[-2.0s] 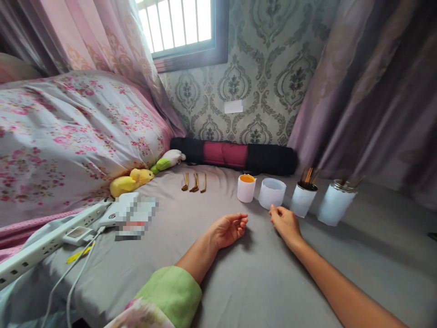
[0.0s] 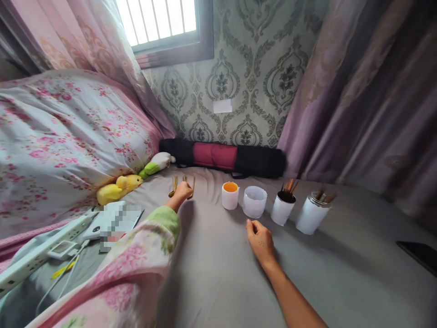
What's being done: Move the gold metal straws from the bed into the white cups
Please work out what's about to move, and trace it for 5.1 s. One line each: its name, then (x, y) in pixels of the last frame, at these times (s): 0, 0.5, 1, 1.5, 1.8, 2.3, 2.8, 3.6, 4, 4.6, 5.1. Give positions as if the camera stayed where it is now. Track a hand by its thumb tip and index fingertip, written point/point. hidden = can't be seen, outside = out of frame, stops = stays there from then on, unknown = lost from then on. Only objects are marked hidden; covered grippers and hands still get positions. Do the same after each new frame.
gold metal straw: hidden hidden hidden hidden hidden hidden (194, 185) (206, 198) (210, 204) (224, 202) (239, 208)
left hand: (191, 192)/(192, 191) (192, 194)/(192, 194) (195, 194)/(192, 191) (191, 197)/(192, 196) (191, 196)/(192, 196) (190, 195)/(192, 195) (196, 192)/(196, 193) (212, 210)/(213, 207) (221, 217)/(221, 214) (228, 229)/(231, 223) (230, 234)/(238, 229)

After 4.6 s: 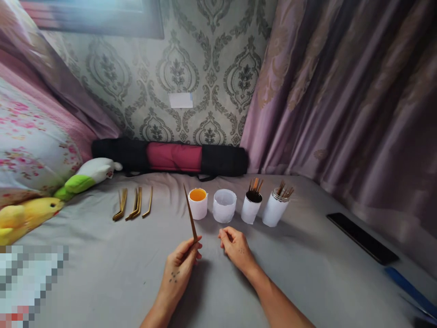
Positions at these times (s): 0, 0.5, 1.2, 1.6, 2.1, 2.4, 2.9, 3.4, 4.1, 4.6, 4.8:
gold metal straw: (190, 215) (209, 219) (221, 230) (222, 232) (221, 235) (223, 229) (222, 232) (224, 234) (227, 236) (229, 236) (236, 233)
left hand: (199, 248)/(201, 238) (201, 255)/(210, 244) (204, 261)/(215, 252) (210, 261)/(215, 255) (213, 260)/(214, 253) (208, 255)/(212, 250) (208, 257)/(212, 251) (208, 255)/(211, 253) (208, 257)/(210, 253) (205, 255)/(209, 253) (203, 253)/(207, 250)
right hand: (221, 231)/(218, 239) (222, 229)/(218, 236) (217, 233)/(214, 237) (219, 232)/(214, 236) (221, 231)/(216, 236) (222, 231)/(217, 235) (221, 232)/(217, 234) (234, 220)/(227, 222) (253, 213)/(247, 214) (256, 214)/(252, 217) (264, 210)/(260, 213)

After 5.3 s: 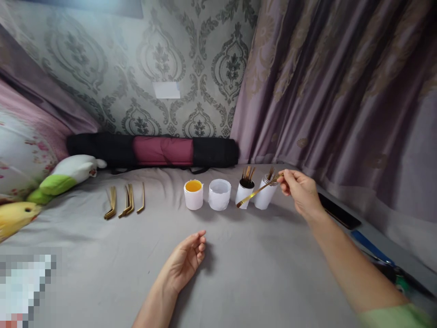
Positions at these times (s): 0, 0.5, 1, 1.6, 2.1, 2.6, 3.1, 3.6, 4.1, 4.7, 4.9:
gold metal straw: (257, 192) (270, 171) (267, 166) (258, 173) (255, 177) (252, 177) (251, 177) hidden hidden hidden hidden
right hand: (285, 170)/(280, 174) (298, 150)/(293, 155) (287, 146)/(282, 150) (270, 153)/(266, 157) (265, 160)/(261, 163) (259, 165)/(255, 169) (257, 169)/(255, 174) stops

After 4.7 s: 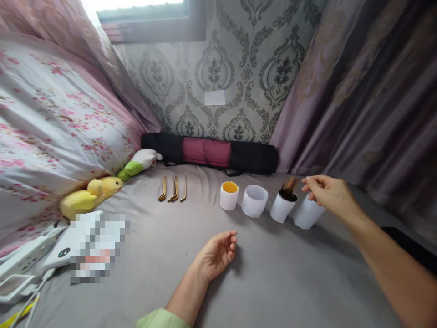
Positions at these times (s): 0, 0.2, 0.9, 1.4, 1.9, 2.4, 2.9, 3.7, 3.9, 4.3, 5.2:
left hand: (232, 234)/(235, 233) (232, 234)/(234, 233) (233, 239)/(233, 233) (231, 235)/(234, 232) (207, 211)/(207, 209) (188, 198)/(187, 197) unknown
right hand: (305, 180)/(301, 183) (303, 182)/(299, 185) (258, 218)/(256, 223) (250, 224)/(250, 234) stops

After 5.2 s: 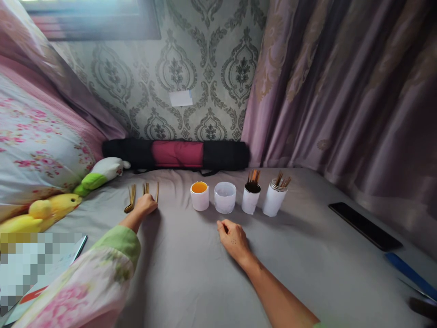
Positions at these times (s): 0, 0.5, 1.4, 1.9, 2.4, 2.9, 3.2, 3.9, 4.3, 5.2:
gold metal straw: hidden hidden hidden hidden (158, 191) (161, 195) (165, 198) (174, 205) (178, 209) (194, 204)

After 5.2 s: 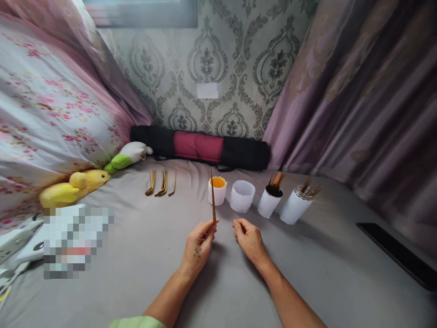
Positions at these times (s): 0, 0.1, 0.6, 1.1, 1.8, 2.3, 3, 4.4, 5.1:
gold metal straw: (213, 199) (215, 197) (230, 202) (235, 216) (240, 219) (241, 219) (243, 219) (244, 223) (245, 225)
left hand: (215, 230)/(219, 220) (217, 230)/(221, 221) (218, 235)/(225, 226) (218, 236)/(226, 227) (217, 236)/(223, 230) (220, 237)/(225, 234) (225, 240)/(226, 233) (223, 244)/(226, 238) (222, 244)/(226, 239)
right hand: (236, 222)/(233, 228) (237, 221)/(233, 228) (240, 220)/(234, 224) (239, 224)/(233, 220) (239, 221)/(235, 221) (240, 220)/(236, 219) (242, 219)/(238, 219) (259, 213)/(250, 214) (271, 208)/(264, 209)

